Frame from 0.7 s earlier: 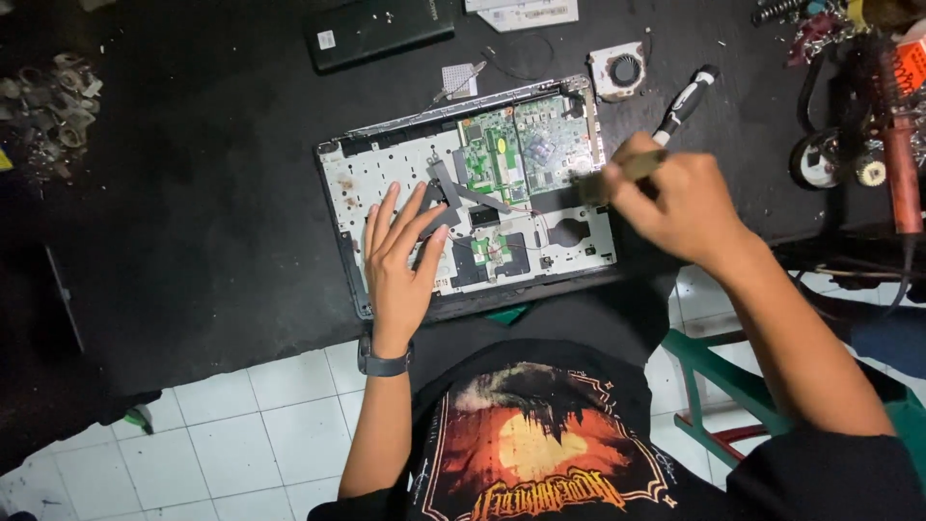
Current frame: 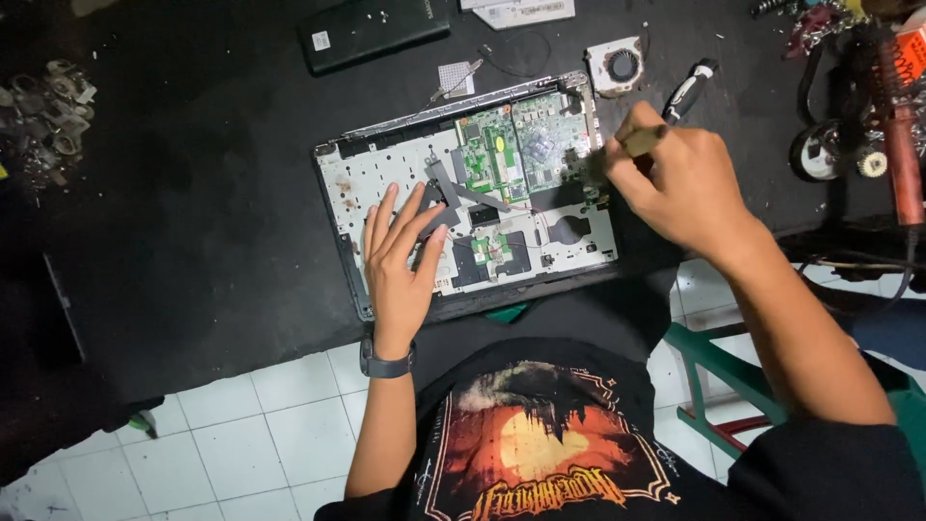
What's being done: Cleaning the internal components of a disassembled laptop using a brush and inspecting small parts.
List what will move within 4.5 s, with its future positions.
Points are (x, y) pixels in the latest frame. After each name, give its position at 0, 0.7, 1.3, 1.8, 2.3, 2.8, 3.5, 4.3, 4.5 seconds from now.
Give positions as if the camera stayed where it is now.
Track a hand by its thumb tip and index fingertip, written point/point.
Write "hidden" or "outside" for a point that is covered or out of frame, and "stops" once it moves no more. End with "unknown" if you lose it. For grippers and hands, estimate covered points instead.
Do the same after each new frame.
wooden-handled cleaning brush: (625, 151) (563, 103) (511, 149) (505, 140) (520, 130) (541, 175) (604, 173) (634, 213) (629, 186)
right hand: (613, 152)/(624, 154) (547, 109)/(549, 136) (499, 137)/(510, 159) (494, 130)/(501, 147) (506, 130)/(512, 135) (538, 169)/(544, 179) (587, 174)/(594, 180) (615, 198)/(621, 203) (609, 188)/(613, 194)

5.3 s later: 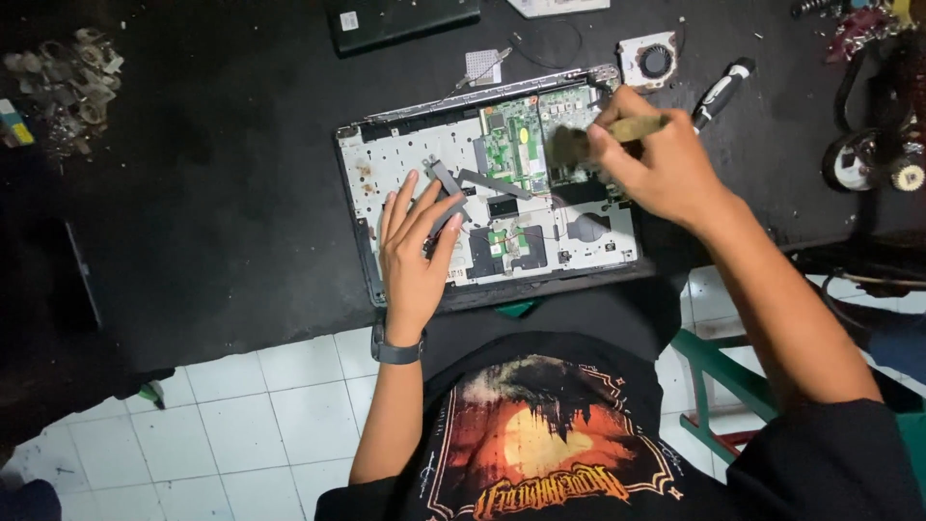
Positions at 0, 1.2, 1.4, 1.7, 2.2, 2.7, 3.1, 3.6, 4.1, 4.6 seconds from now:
wooden-handled cleaning brush: (611, 135) (598, 121) (609, 110) (598, 136) (601, 142) (652, 93) (628, 125) (639, 118) (633, 115) (678, 127)
right hand: (597, 130)/(607, 139) (583, 119)/(600, 131) (590, 115)/(600, 125) (587, 129)/(608, 140) (587, 144)/(598, 145) (634, 98)/(627, 91) (617, 123)/(612, 140) (633, 99)/(631, 137) (618, 106)/(615, 130) (661, 97)/(659, 135)

